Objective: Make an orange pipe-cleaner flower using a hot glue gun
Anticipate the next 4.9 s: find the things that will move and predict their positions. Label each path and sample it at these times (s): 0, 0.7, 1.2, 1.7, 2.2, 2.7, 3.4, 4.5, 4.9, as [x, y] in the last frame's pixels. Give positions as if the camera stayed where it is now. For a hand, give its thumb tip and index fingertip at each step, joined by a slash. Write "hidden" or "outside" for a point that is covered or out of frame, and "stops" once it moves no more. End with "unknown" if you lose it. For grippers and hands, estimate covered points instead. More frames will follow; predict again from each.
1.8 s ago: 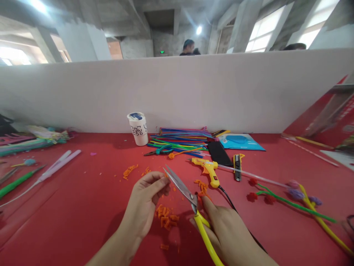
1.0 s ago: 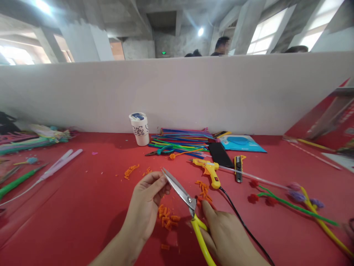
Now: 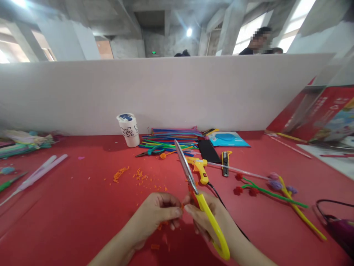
scissors with yellow and red handles: [197, 194] [194, 197] [187, 204] [183, 206] [183, 206] [187, 205] [199, 191] [205, 176] [201, 181]
short orange pipe-cleaner piece: [182, 207] [183, 210] [155, 176] [152, 174] [151, 173] [154, 176] [186, 209] [197, 187] hidden
left hand: [183, 213]/[184, 217] [185, 212]/[186, 217] [157, 179]/[156, 181] [153, 178]/[154, 179] [154, 178]/[154, 179] [156, 179]/[154, 181] [181, 206]/[183, 213] [157, 194]/[162, 196] [164, 212]/[166, 223]
right hand: [185, 204]/[186, 205] [183, 206]/[191, 211] [185, 209]/[190, 206] [186, 213]/[190, 208] [185, 212]/[190, 208] [182, 211]/[193, 218] [185, 201]/[190, 207] [194, 185]/[202, 191] [192, 191]/[197, 195]

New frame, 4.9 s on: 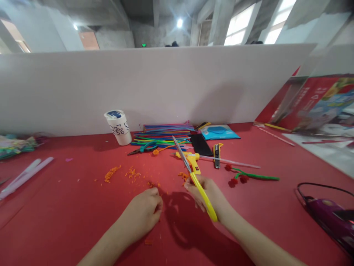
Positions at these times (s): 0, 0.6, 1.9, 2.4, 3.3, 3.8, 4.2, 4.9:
scissors with yellow and red handles: [192, 175] [189, 178] [182, 195] [182, 198] [178, 200] stops
short orange pipe-cleaner piece: hidden [159, 201] [173, 207] [174, 208] [142, 171] stops
left hand: [157, 208]/[160, 219] [154, 201]/[161, 206] [174, 210]/[175, 213] [172, 210]/[174, 213] [144, 175]/[145, 177] stops
right hand: [185, 185]/[189, 189] [184, 188]/[189, 191] [177, 210]/[182, 209] [175, 207]/[184, 209] [179, 207]/[184, 201] [180, 210]/[183, 203] [181, 210]/[184, 204] [180, 207]/[186, 208]

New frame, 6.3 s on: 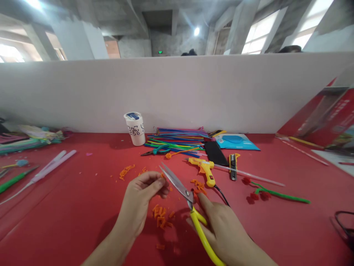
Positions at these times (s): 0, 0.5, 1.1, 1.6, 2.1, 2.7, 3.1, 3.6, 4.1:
scissors with yellow and red handles: [192, 205] [191, 207] [191, 208] [191, 207] [209, 196] [197, 207] [189, 209] stops
short orange pipe-cleaner piece: [163, 177] [159, 174] [158, 174] [160, 174] [195, 217] [171, 185] [159, 176] stops
left hand: [165, 180]/[165, 182] [162, 178]/[164, 180] [163, 178]/[163, 179] [164, 179]/[164, 181] [197, 217]/[197, 223] [173, 187]/[170, 188] [163, 178]/[160, 181] stops
right hand: [193, 215]/[197, 212] [195, 217]/[197, 209] [195, 218]/[197, 212] [192, 215]/[200, 220] [193, 205]/[194, 209] [190, 215]/[199, 214] [190, 218]/[195, 214] [192, 219]/[196, 215] [192, 218]/[197, 218]

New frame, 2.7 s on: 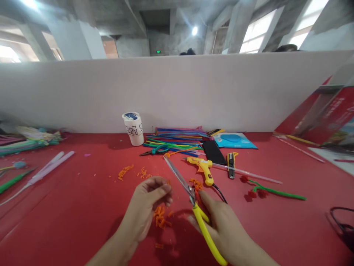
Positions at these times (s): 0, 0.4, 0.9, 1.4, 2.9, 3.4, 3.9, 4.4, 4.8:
scissors with yellow and red handles: [195, 205] [188, 208] [188, 208] [188, 208] [202, 199] [190, 207] stops
short orange pipe-cleaner piece: [169, 184] [157, 175] [157, 174] [156, 174] [192, 214] [160, 176] [157, 175] stops
left hand: [171, 186]/[168, 187] [161, 178]/[158, 180] [160, 177]/[159, 180] [159, 177]/[158, 181] [195, 216]/[193, 220] [163, 181]/[163, 185] [162, 179]/[161, 183] stops

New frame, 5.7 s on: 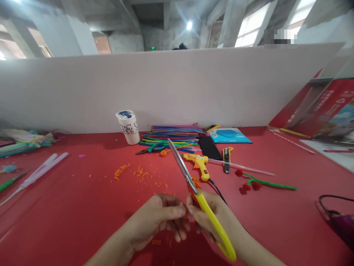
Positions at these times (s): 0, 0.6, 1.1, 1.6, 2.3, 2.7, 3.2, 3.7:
scissors with yellow and red handles: [197, 194] [196, 194] [204, 169] [201, 178] [189, 193] [190, 194] [188, 195] [179, 189]
short orange pipe-cleaner piece: [186, 209] [188, 213] [200, 181] hidden hidden hidden hidden hidden
short orange pipe-cleaner piece: hidden hidden hidden [167, 209] [180, 210] [183, 212] [182, 210] [177, 205]
left hand: [188, 214]/[188, 220] [190, 217]/[186, 221] [168, 188]/[163, 203] [165, 202]/[166, 206] [175, 214]/[176, 216] [167, 209]/[172, 212] [178, 217]/[181, 218] [180, 208]/[180, 210]
right hand: [185, 210]/[190, 212] [188, 213]/[190, 215] [202, 179]/[205, 182] [197, 187]/[204, 192] [186, 209]/[187, 210] [191, 216]/[191, 214] [192, 215]/[192, 212] [189, 207]/[189, 202]

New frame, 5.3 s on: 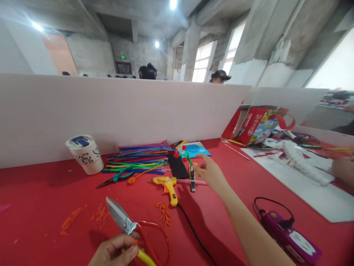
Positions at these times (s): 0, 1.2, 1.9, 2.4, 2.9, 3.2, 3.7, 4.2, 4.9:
scissors with yellow and red handles: hidden [155, 225] [149, 244] [154, 238] [157, 247] [157, 250] [158, 251] [157, 252] [159, 233]
short orange pipe-cleaner piece: hidden [141, 251] [143, 262] [128, 237] [115, 229] [114, 231] [113, 233] [111, 234] [120, 236]
green pipe-cleaner stem with red flowers: [186, 155] [179, 157] stops
right hand: [194, 169]/[192, 164] [144, 249]/[153, 247] [144, 264]/[154, 261] [147, 255]/[160, 245] [151, 264]/[163, 251] [154, 265]/[164, 256] outside/[162, 256] outside/[162, 259] [151, 245]/[158, 250]

